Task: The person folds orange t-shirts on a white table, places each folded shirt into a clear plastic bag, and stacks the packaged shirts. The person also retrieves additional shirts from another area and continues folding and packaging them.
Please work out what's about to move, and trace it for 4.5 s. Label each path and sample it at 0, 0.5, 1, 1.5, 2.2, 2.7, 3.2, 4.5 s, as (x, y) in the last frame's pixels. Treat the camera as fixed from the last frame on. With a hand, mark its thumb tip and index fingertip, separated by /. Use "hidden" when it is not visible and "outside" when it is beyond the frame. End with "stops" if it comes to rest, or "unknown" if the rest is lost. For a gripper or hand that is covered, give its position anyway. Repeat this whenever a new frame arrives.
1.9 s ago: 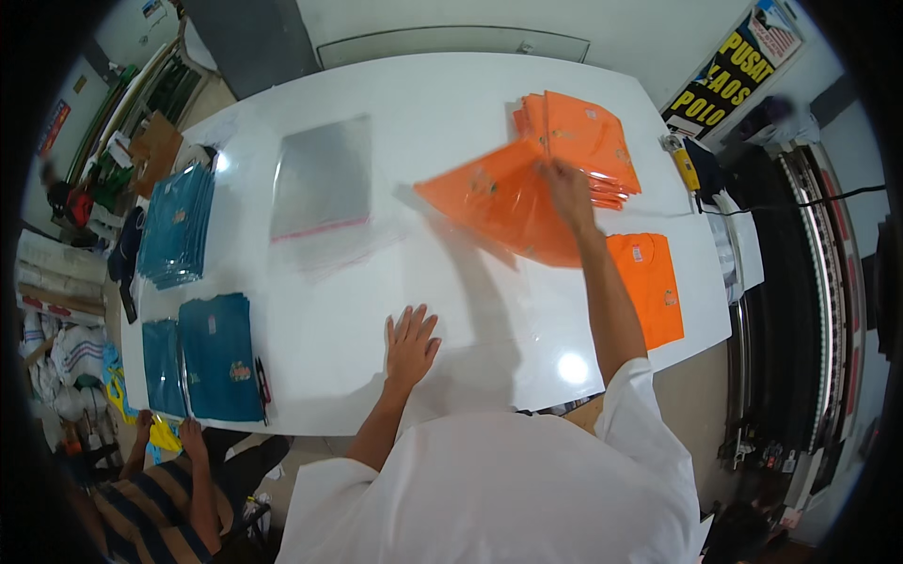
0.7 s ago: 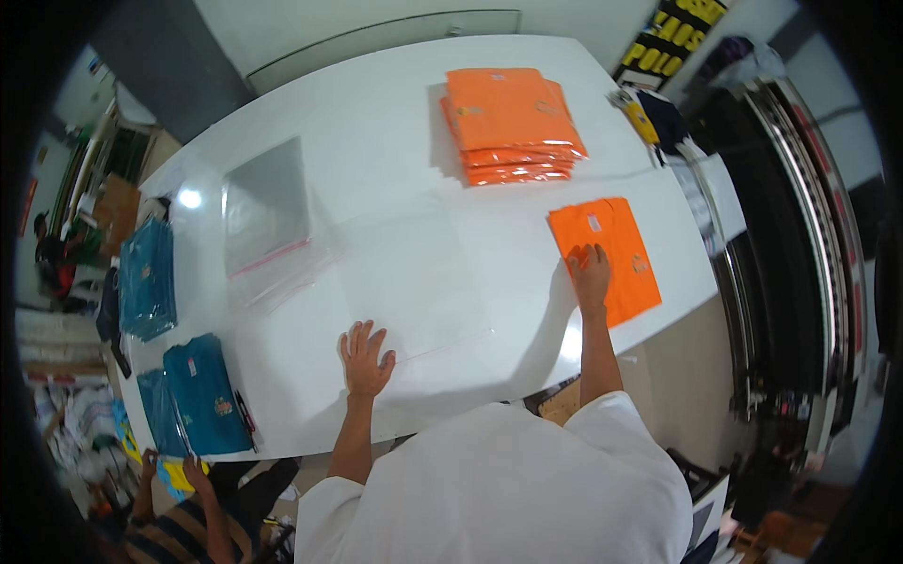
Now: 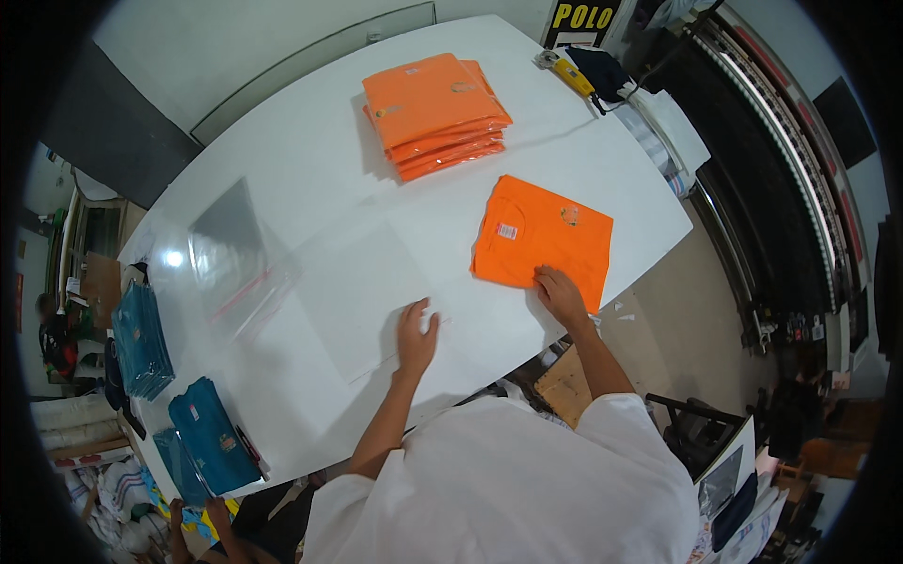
orange t-shirt: (543, 243) (545, 259) (541, 263) (543, 264) (555, 257) (481, 275) (311, 303) (370, 324)
left hand: (437, 318)/(427, 301) (489, 293)/(481, 308) (481, 307)/(470, 318) (481, 308)/(471, 319) (483, 281)/(481, 279) (377, 241)/(398, 216) (220, 308)/(242, 277) (360, 355)/(336, 338)
right hand: (542, 286)/(540, 278) (529, 320)/(532, 298) (550, 274)/(554, 267) (545, 288)/(548, 289) (527, 283)/(530, 271) (577, 199)/(549, 195) (410, 210)/(386, 200) (369, 337)/(355, 317)

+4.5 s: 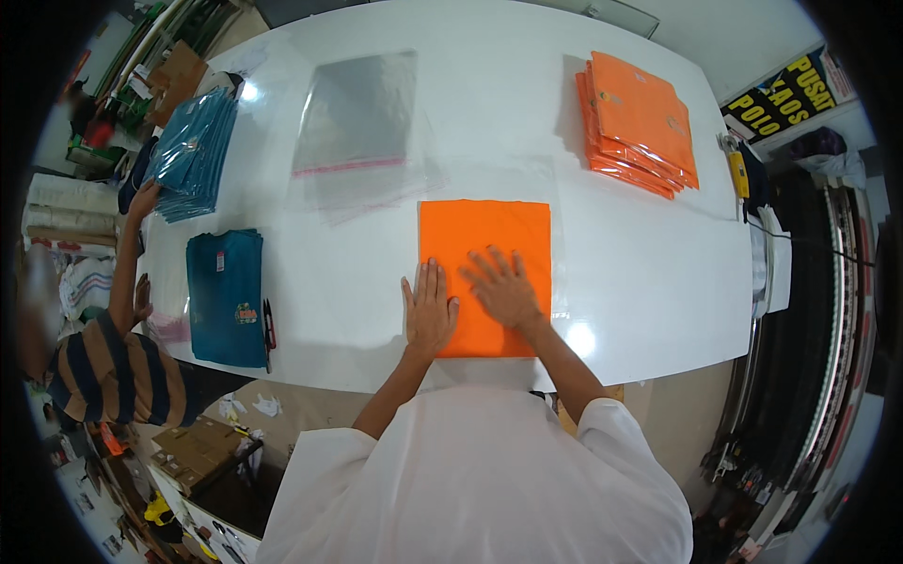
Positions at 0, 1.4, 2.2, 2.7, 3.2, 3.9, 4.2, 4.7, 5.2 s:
orange t-shirt: (485, 276) (486, 276) (482, 278) (487, 277) (489, 271) (483, 277) (485, 274) (458, 264) (492, 290)
left hand: (455, 298)/(438, 269) (475, 305)/(477, 302) (360, 368)/(353, 369) (435, 342)/(429, 319) (476, 339)/(469, 299) (478, 342)/(467, 303) (449, 290)/(429, 262) (417, 206)/(413, 208) (443, 257)/(465, 231)
right hand: (477, 287)/(473, 260) (659, 399)/(667, 405) (529, 354)/(529, 347) (573, 349)/(569, 356) (480, 327)/(487, 301) (501, 224)/(502, 199) (565, 218)/(569, 211) (513, 213)/(524, 210) (532, 244)/(514, 238)

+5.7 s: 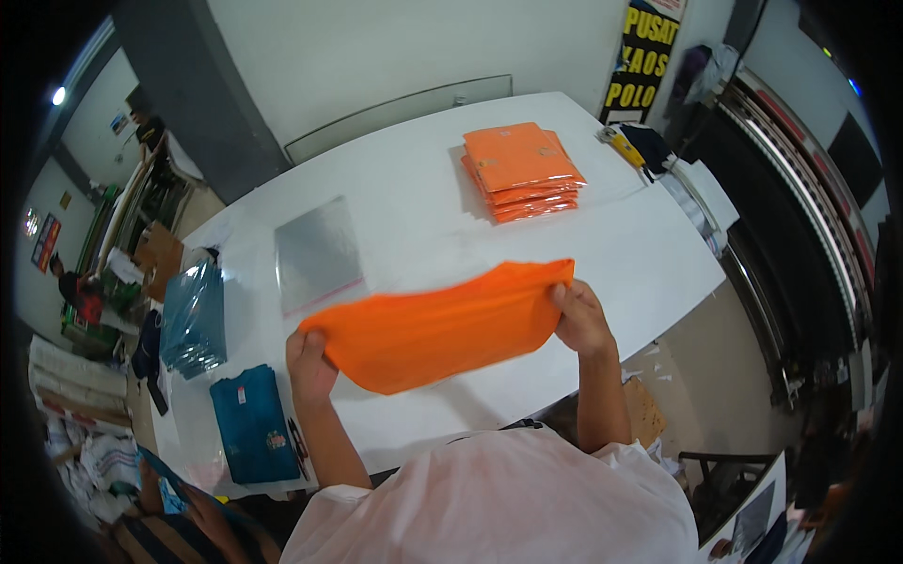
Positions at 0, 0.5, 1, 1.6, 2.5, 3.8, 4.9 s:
orange t-shirt: (440, 330) (419, 258) (446, 300) (510, 345) (536, 358) (464, 331) (494, 295)
clear plastic bag: (430, 275) (430, 275) (430, 275) (430, 275) (456, 322) (452, 284) (471, 297)
left hand: (308, 333)/(330, 308) (417, 288)/(416, 261) (485, 344)/(443, 297) (519, 372)/(520, 364) (461, 342)/(459, 341) (433, 359)/(429, 338) (444, 360)/(433, 337)
right hand: (554, 283)/(522, 273) (434, 293)/(437, 250) (459, 309)/(455, 275) (515, 319)/(509, 319) (553, 347)/(545, 334) (489, 341)/(487, 349) (542, 318)/(542, 319)

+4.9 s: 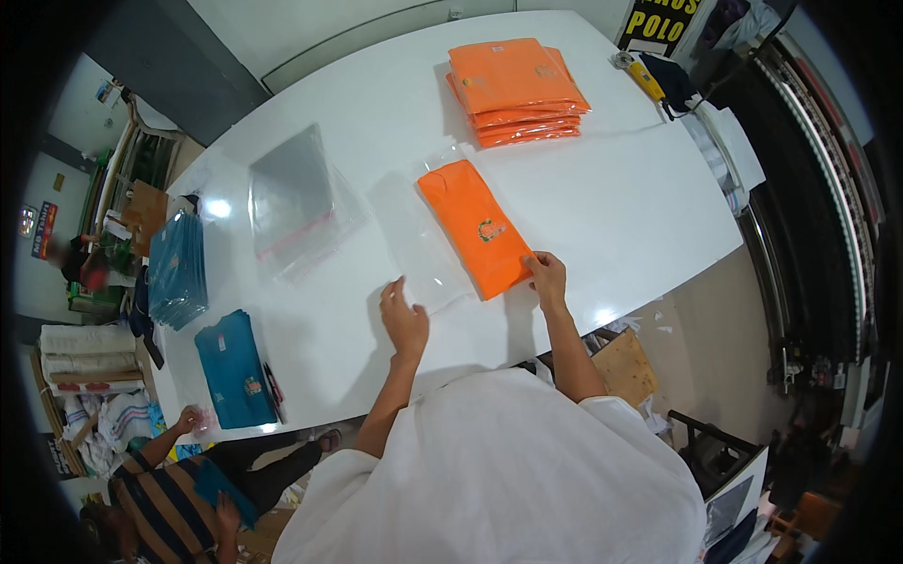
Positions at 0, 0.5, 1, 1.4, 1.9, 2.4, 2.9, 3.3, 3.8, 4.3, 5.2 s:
orange t-shirt: (474, 228) (468, 218) (473, 226) (466, 225) (462, 233) (449, 242) (438, 250) (441, 251) (445, 253) (439, 242) (423, 219)
clear plastic bag: (451, 228) (455, 215) (445, 192) (440, 194) (434, 198) (430, 206) (424, 223) (429, 236) (430, 244) (426, 233) (415, 222)
left hand: (412, 303)/(400, 278) (510, 261)/(504, 257) (465, 266)/(446, 257) (397, 260)/(398, 258) (415, 281)/(425, 279) (408, 289)/(422, 289) (397, 289)/(409, 291) (388, 285)/(401, 290) (410, 321)/(417, 323) (394, 314)/(402, 316) (407, 320)/(400, 310)
right hand: (527, 258)/(528, 258) (526, 257)/(512, 258) (462, 220)/(450, 224) (428, 252)/(424, 242) (420, 242)/(411, 229) (391, 244)/(384, 227) (379, 247)/(370, 227) (458, 287)/(452, 264) (525, 266)/(530, 266) (516, 262)/(516, 275) (497, 287)/(499, 276)

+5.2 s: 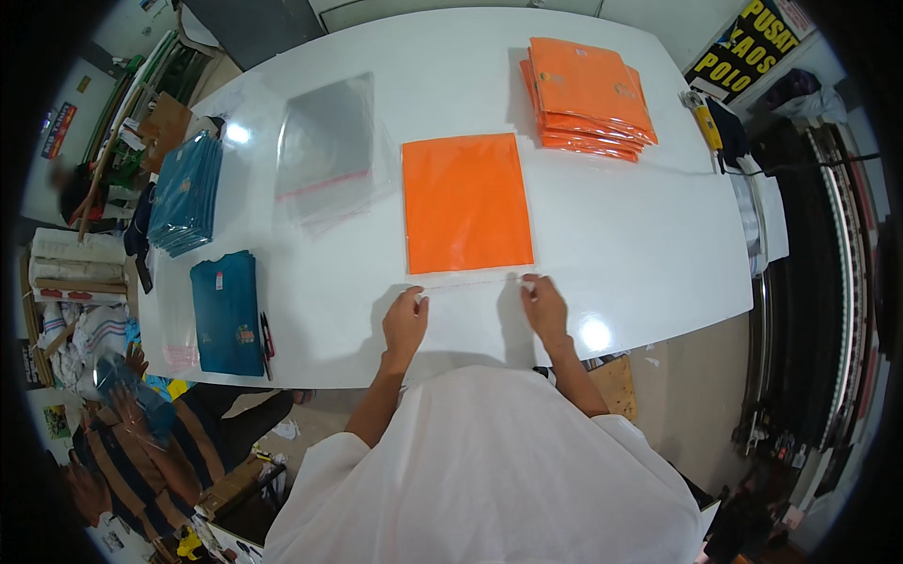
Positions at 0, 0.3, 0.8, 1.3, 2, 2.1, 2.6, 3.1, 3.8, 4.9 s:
left hand: (425, 301)/(420, 289) (437, 298)/(434, 275) (438, 302)/(430, 278) (438, 304)/(431, 284) (424, 268)/(428, 247) (424, 270)/(429, 249) (426, 272)/(431, 249) (428, 273)/(431, 250) (419, 311)/(419, 290) (414, 302)/(416, 297)
right hand: (523, 289)/(527, 279) (511, 290)/(518, 264) (519, 279)/(530, 257) (523, 278)/(534, 258) (443, 303)/(440, 291) (434, 302)/(431, 291) (434, 295)/(436, 293) (469, 316)/(464, 308) (569, 306)/(561, 290) (554, 286)/(550, 279)

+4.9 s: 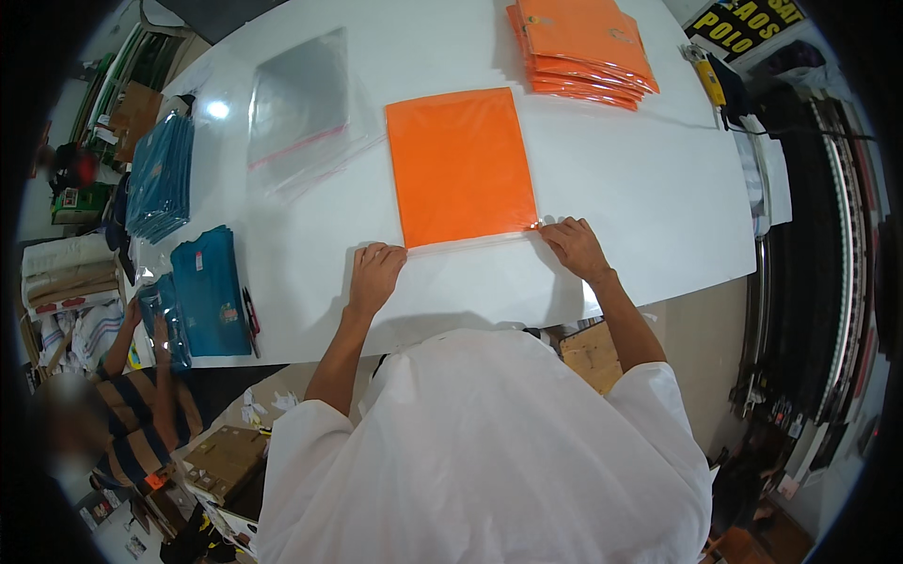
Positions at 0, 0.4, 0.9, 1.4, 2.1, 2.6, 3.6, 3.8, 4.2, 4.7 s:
orange t-shirt: (461, 166) (462, 168) (461, 170) (447, 171) (434, 126) outside (521, 169) (521, 169) hidden hidden
clear plastic bag: (461, 169) (462, 168) (461, 170) (447, 171) (434, 126) outside (521, 169) (521, 169) hidden hidden
left hand: (400, 262)/(402, 257) (400, 241)/(400, 239) (424, 242)/(417, 223) (446, 257)/(447, 230) (411, 241)/(379, 221) (414, 258)/(391, 238) (396, 376)/(384, 361) (385, 431)/(380, 422) (410, 457)/(423, 455) (362, 464)/(374, 458)
right hand: (550, 240)/(546, 233) (544, 219)/(543, 220) (516, 232)/(519, 216) (503, 248)/(504, 219) (462, 126)/(471, 125) (637, 37)/(637, 33) (442, 252)/(440, 229) (375, 336)/(356, 329) (325, 377)/(314, 379) (333, 356)/(329, 352)

